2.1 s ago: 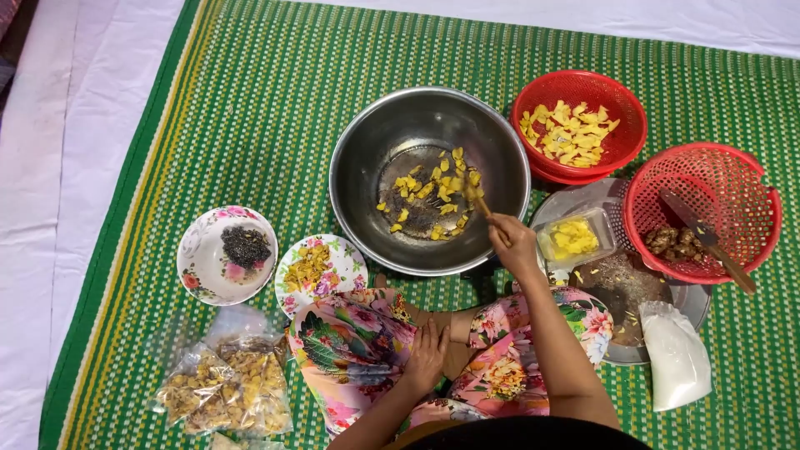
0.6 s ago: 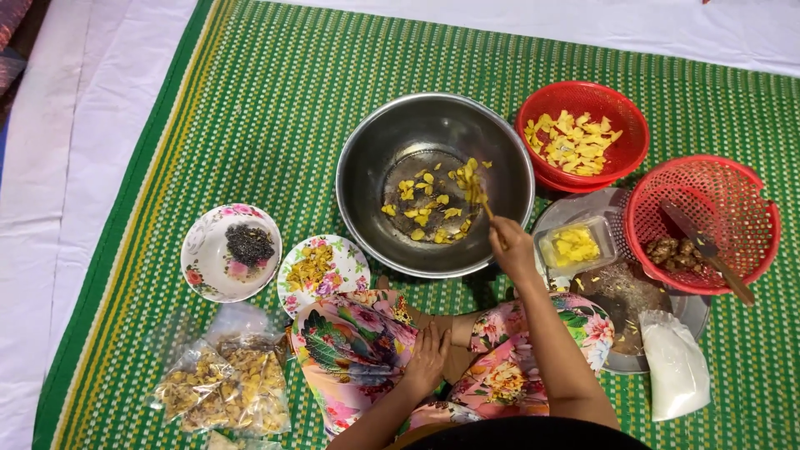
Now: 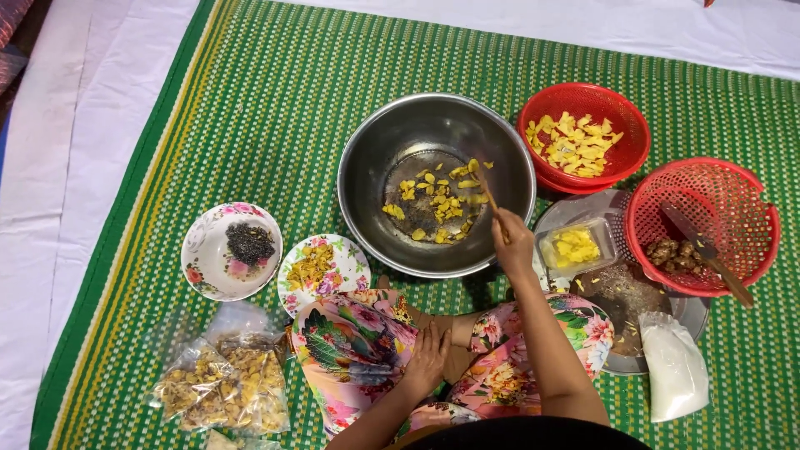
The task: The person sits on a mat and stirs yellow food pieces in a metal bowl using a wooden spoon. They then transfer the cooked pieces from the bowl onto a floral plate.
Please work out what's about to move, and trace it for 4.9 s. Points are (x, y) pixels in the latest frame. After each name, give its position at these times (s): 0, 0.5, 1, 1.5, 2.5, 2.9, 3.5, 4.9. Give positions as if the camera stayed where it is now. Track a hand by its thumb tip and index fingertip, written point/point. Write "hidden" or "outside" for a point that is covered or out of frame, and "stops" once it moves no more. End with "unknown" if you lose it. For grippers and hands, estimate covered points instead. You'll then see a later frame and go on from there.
pair of wooden chopsticks: (491, 202) (417, 227) (451, 198) (430, 212) (484, 238) (483, 226) (466, 230) (447, 201)
left hand: (436, 360)/(445, 328) (434, 360)/(446, 327) (434, 358)/(446, 327) (435, 358)/(444, 327) (432, 358)/(441, 324) (477, 315)/(471, 288) (463, 243)/(472, 219) (451, 192)/(444, 194)
right hand: (495, 220)/(494, 209) (431, 239)/(423, 232) (461, 213)/(455, 202) (440, 233)/(433, 218) (492, 247)/(486, 237) (482, 234)/(484, 231) (531, 246)/(539, 232) (567, 238)/(562, 236)

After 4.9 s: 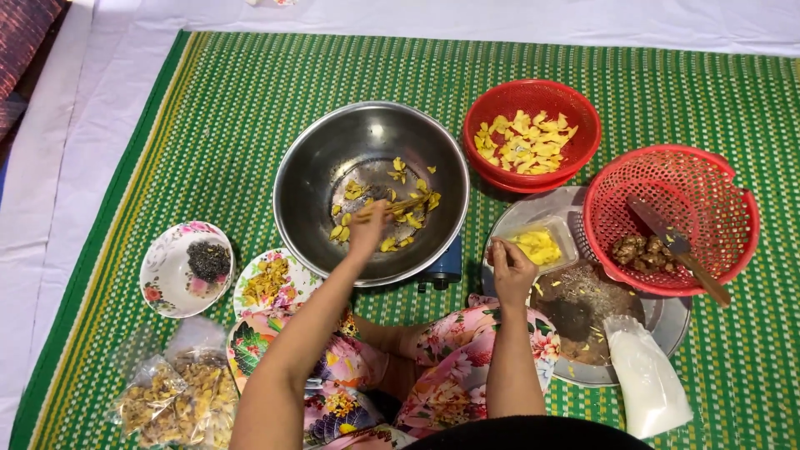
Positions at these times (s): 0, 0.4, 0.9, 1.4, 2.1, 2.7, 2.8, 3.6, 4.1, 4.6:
pair of wooden chopsticks: (385, 210) (344, 195) (330, 221) (351, 237) (349, 244) (335, 235) (353, 239) (359, 225) (314, 214) (382, 228)
left hand: (384, 201)/(384, 203) (355, 197)/(354, 190) (324, 211)/(329, 211) (352, 227)/(353, 231) (340, 236)/(348, 238) (335, 235)/(341, 234) (349, 234)/(356, 235) (357, 225)/(360, 222) (314, 219)/(318, 212) (377, 228)/(382, 223)

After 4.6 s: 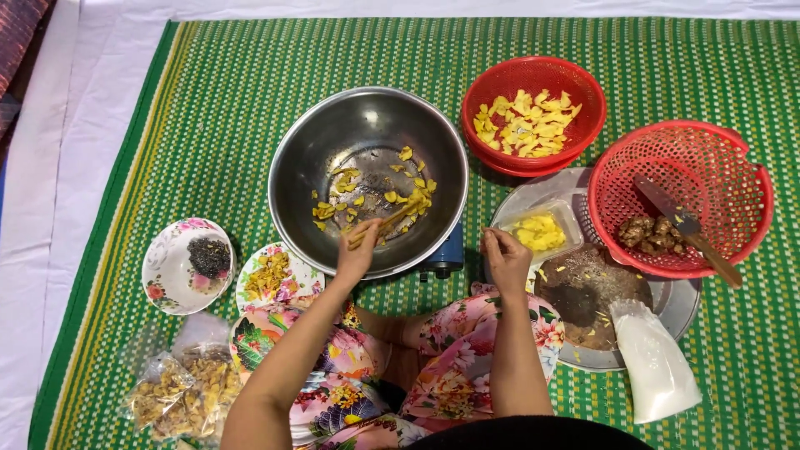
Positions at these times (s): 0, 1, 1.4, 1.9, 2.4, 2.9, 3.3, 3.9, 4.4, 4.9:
pair of wooden chopsticks: (381, 225) (362, 233) (358, 213) (352, 226) (355, 237) (328, 228) (321, 232) (323, 224) (361, 235) (342, 222)
left hand: (376, 225)/(381, 219) (350, 234)/(357, 229) (354, 220)/(359, 214) (351, 225)/(357, 219) (351, 239)/(361, 236) (328, 239)/(334, 234) (325, 243)/(331, 237) (318, 223)/(323, 215) (358, 231)/(365, 223) (344, 228)/(348, 221)

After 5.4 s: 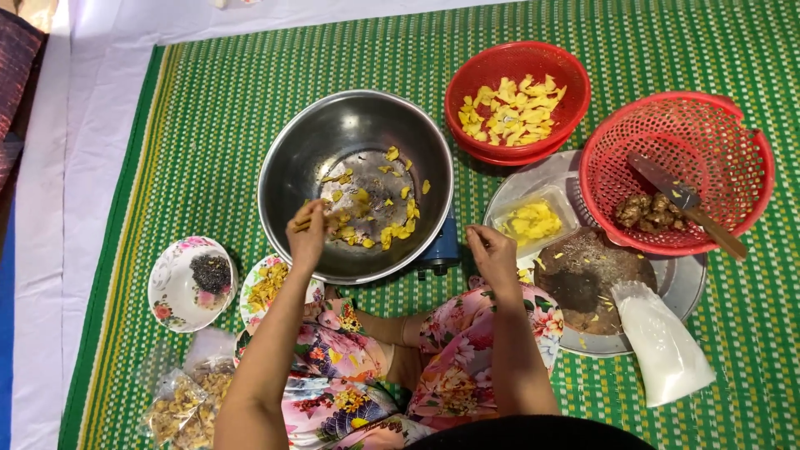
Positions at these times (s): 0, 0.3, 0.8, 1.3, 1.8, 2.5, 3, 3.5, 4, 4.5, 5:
pair of wooden chopsticks: (325, 215) (350, 191) (350, 215) (322, 226) (314, 230) (347, 233) (312, 227) (323, 237) (340, 239) (350, 220) (348, 217)
left hand: (320, 207)/(322, 202) (351, 195)/(353, 185) (356, 205)/(356, 202) (321, 228)/(327, 224) (314, 220)/(320, 215) (339, 227)/(346, 220) (313, 234)/(320, 226) (315, 231)/(319, 225) (341, 239)/(351, 232) (346, 222)/(351, 215) (344, 218)/(351, 209)

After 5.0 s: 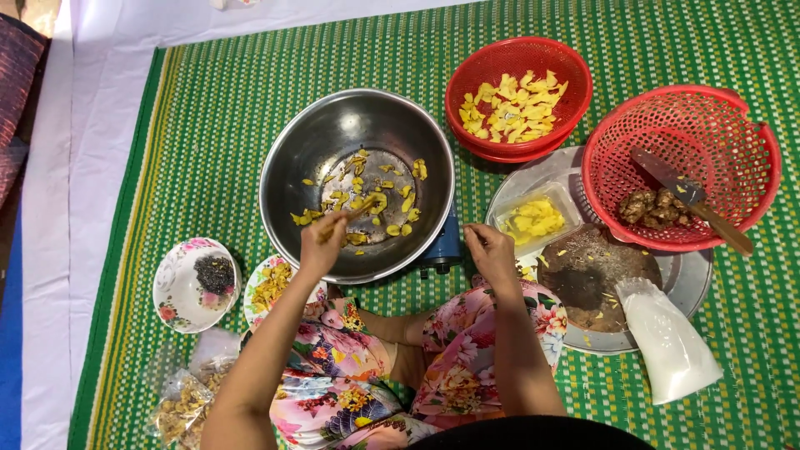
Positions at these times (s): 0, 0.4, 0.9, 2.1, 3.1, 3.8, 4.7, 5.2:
pair of wooden chopsticks: (348, 217) (391, 250) (376, 260) (415, 221) (428, 218) (402, 231) (435, 198) (367, 249)
left hand: (344, 219)/(350, 210) (402, 264)/(397, 263) (399, 303)/(375, 266) (309, 278)/(308, 269) (302, 280)/(307, 274) stops
right hand: (467, 231)/(463, 231) (399, 281)/(398, 243) (390, 272)/(388, 268) (419, 223)/(413, 220) (435, 219)/(432, 215) (408, 238)/(399, 235) (444, 212)/(439, 208) (375, 258)/(369, 253)

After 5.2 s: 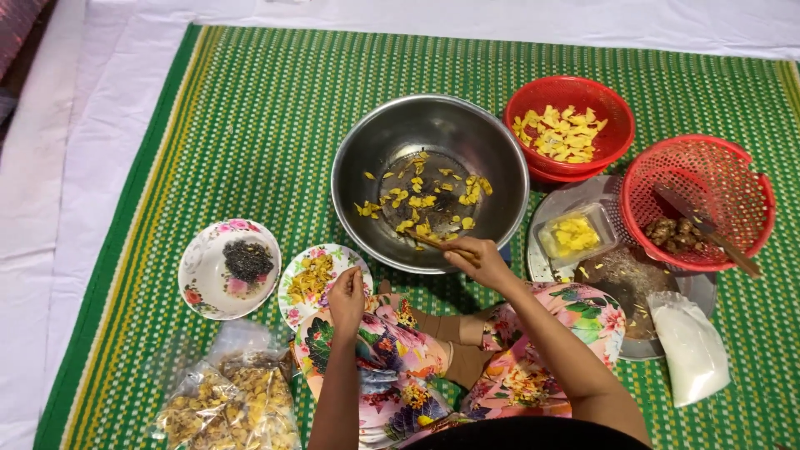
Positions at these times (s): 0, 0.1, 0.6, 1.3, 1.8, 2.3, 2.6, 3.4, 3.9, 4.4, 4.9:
pair of wooden chopsticks: (440, 245) (442, 247) (497, 207) (489, 207) (409, 232) (443, 220) (393, 233) (455, 208) (462, 234) (491, 219) (494, 216)
right hand: (448, 254)/(442, 249) (448, 251)/(442, 247) (499, 219)/(495, 215) (483, 210)/(481, 204) (420, 239)/(413, 235) (447, 222)/(442, 215) (401, 250)/(394, 245) (462, 216)/(455, 211) (472, 240)/(466, 237) (491, 223)/(486, 217) (501, 233)/(497, 229)

